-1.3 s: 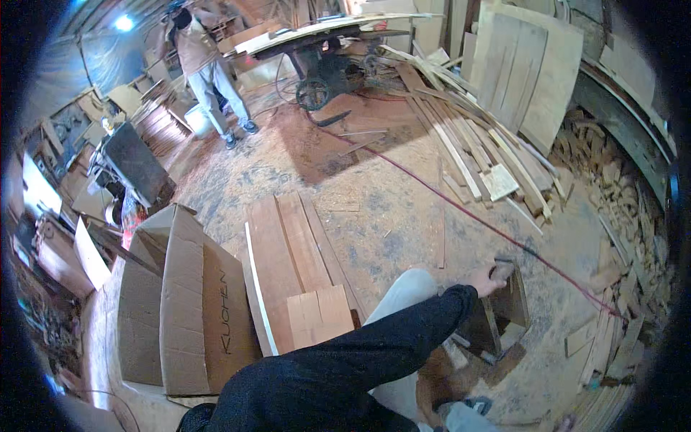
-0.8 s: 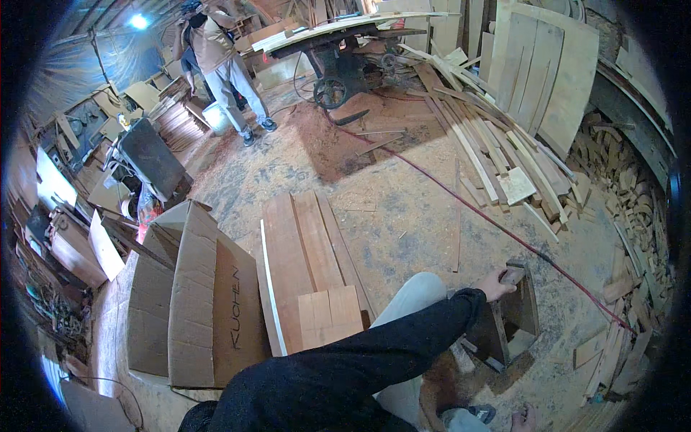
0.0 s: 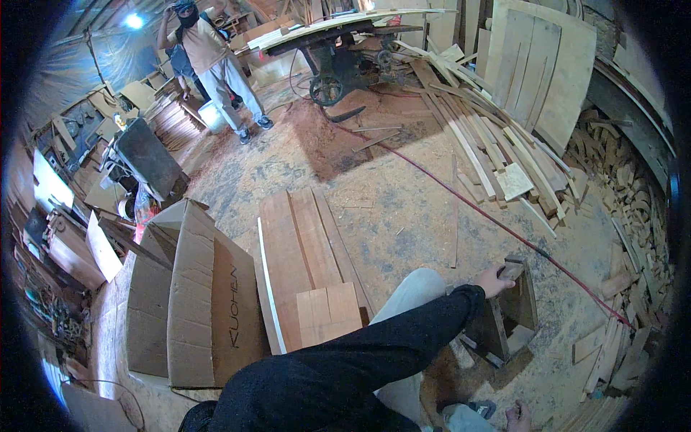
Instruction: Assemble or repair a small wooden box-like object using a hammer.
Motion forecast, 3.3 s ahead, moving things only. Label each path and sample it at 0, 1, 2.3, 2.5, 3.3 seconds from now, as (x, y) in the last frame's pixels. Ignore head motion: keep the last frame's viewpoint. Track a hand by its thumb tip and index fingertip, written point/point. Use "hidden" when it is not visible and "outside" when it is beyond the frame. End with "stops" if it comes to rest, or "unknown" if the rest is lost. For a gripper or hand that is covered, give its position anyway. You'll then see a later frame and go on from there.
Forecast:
left hand: (510, 284)/(503, 267) (498, 270)/(491, 259) (503, 274)/(495, 259) stops

